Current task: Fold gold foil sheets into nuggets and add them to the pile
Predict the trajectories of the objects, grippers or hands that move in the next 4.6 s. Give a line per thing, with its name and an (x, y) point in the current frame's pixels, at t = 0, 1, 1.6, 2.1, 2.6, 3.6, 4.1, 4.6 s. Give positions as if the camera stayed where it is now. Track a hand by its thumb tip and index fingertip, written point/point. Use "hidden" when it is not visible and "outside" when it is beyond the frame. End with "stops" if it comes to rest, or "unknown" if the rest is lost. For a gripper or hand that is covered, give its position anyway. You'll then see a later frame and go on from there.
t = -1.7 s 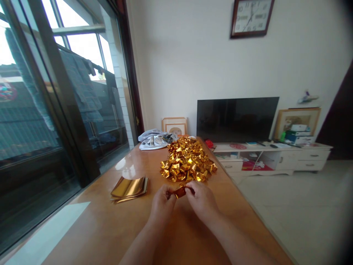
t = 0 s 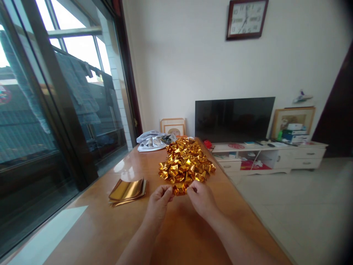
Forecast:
folded gold foil nugget: (180, 189) (180, 190) (180, 197) (180, 197) (181, 192) (179, 195) (179, 196) (181, 193)
left hand: (173, 188)/(174, 191) (175, 193)/(172, 202) (183, 205)/(182, 187) (182, 204)/(184, 193) (177, 193)/(177, 190) (173, 197)/(175, 199) (173, 198)/(176, 198) (173, 198)/(173, 204)
right hand: (191, 189)/(192, 194) (191, 190)/(191, 195) (190, 193)/(191, 197) (190, 194)/(191, 198) (191, 190)/(192, 195) (187, 197)/(189, 202) (188, 197)/(189, 203) (191, 192)/(191, 199)

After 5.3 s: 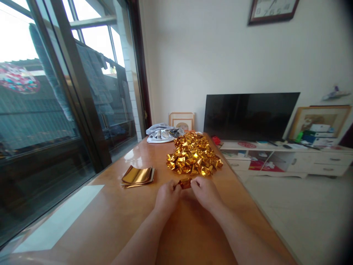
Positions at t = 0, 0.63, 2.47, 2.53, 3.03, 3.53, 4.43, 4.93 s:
folded gold foil nugget: (185, 183) (171, 178) hidden hidden hidden hidden hidden hidden
left hand: (178, 187)/(177, 193) (169, 179)/(170, 185) (182, 151)/(180, 153) (183, 150)/(181, 152) (176, 149)/(175, 153) (151, 161)/(150, 163) (150, 177)/(148, 176) (147, 176)/(148, 178)
right hand: (194, 181)/(194, 189) (193, 181)/(195, 190) (191, 186)/(190, 189) (191, 186)/(190, 189) (191, 186)/(190, 189) (190, 187)/(191, 192) stops

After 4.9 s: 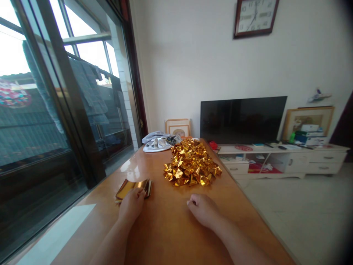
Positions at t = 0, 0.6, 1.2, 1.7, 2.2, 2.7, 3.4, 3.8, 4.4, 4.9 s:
gold foil sheet with white back: (133, 188) (132, 187) (131, 188) (129, 191) (128, 191) (133, 184) (159, 201) (168, 216) (180, 209) (178, 206)
left hand: (144, 191)/(145, 192) (143, 191)/(142, 196) (143, 189)/(139, 200) (142, 190)/(139, 200) (140, 193)/(140, 199) (135, 188)/(135, 188) (154, 191)/(152, 191) unknown
right hand: (190, 203)/(194, 209) (191, 204)/(194, 209) (190, 204)/(194, 209) (190, 206)/(194, 211) (190, 206)/(195, 212) (190, 206)/(194, 212) (180, 201)/(181, 190) (185, 209)/(179, 194) (192, 209)/(188, 199) (193, 206)/(191, 198)

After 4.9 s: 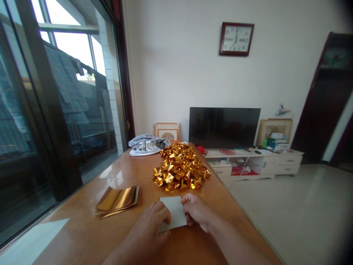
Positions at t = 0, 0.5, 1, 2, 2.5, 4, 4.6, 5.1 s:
gold foil sheet with white back: (173, 212) (171, 211) (168, 206) (169, 208) (169, 208) (169, 209) (168, 209) (166, 211)
left hand: (163, 235)/(169, 227) (163, 229)/(168, 232) (166, 225)/(168, 229) (160, 225)/(160, 233) (158, 224)/(155, 232) (160, 225)/(174, 225) stops
right hand: (185, 211)/(182, 203) (186, 209)/(184, 211) (184, 224)/(179, 220) (182, 220)/(186, 227) (182, 218)/(185, 222) (184, 218)/(185, 218) (187, 214)/(184, 215) (184, 234)/(175, 229)

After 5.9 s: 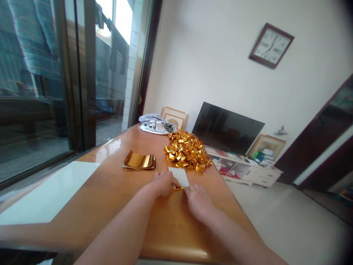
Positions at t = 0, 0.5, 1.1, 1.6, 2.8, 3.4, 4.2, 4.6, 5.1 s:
gold foil sheet with white back: (179, 178) (179, 179) (179, 179) (178, 178) (180, 177) (184, 176) (188, 168) (189, 179) (187, 182)
left hand: (174, 185)/(181, 188) (171, 188)/(176, 187) (171, 189)/(175, 188) (172, 187)/(174, 187) (168, 186)/(173, 186) (174, 168)/(170, 172) (178, 175)/(180, 177) (179, 185)/(181, 187) (179, 191)/(180, 195)
right hand: (190, 194)/(184, 192) (188, 199)/(180, 191) (184, 200)/(176, 191) (184, 199)/(174, 191) (194, 186)/(190, 187) (190, 187)/(190, 188) (194, 182)/(195, 169) (193, 186)/(189, 188) (195, 192)/(193, 197)

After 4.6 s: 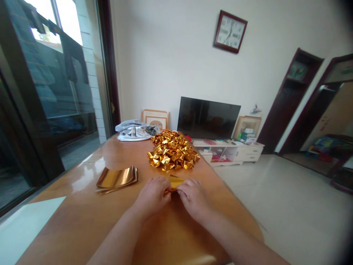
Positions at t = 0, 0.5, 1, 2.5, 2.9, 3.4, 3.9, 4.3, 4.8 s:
left hand: (166, 193)/(169, 195) (167, 201)/(170, 204) (166, 197)/(162, 202) (165, 198)/(163, 200) (168, 197)/(177, 200) (169, 199)/(180, 200) (168, 196)/(174, 198) (169, 191)/(173, 192) (168, 199)/(172, 200)
right hand: (180, 190)/(177, 193) (185, 196)/(184, 201) (186, 195)/(186, 199) (188, 196)/(188, 200) (188, 196)/(188, 199) (186, 200)/(183, 191) (180, 215)/(182, 197) (180, 216)/(182, 196) (181, 219)/(184, 197)

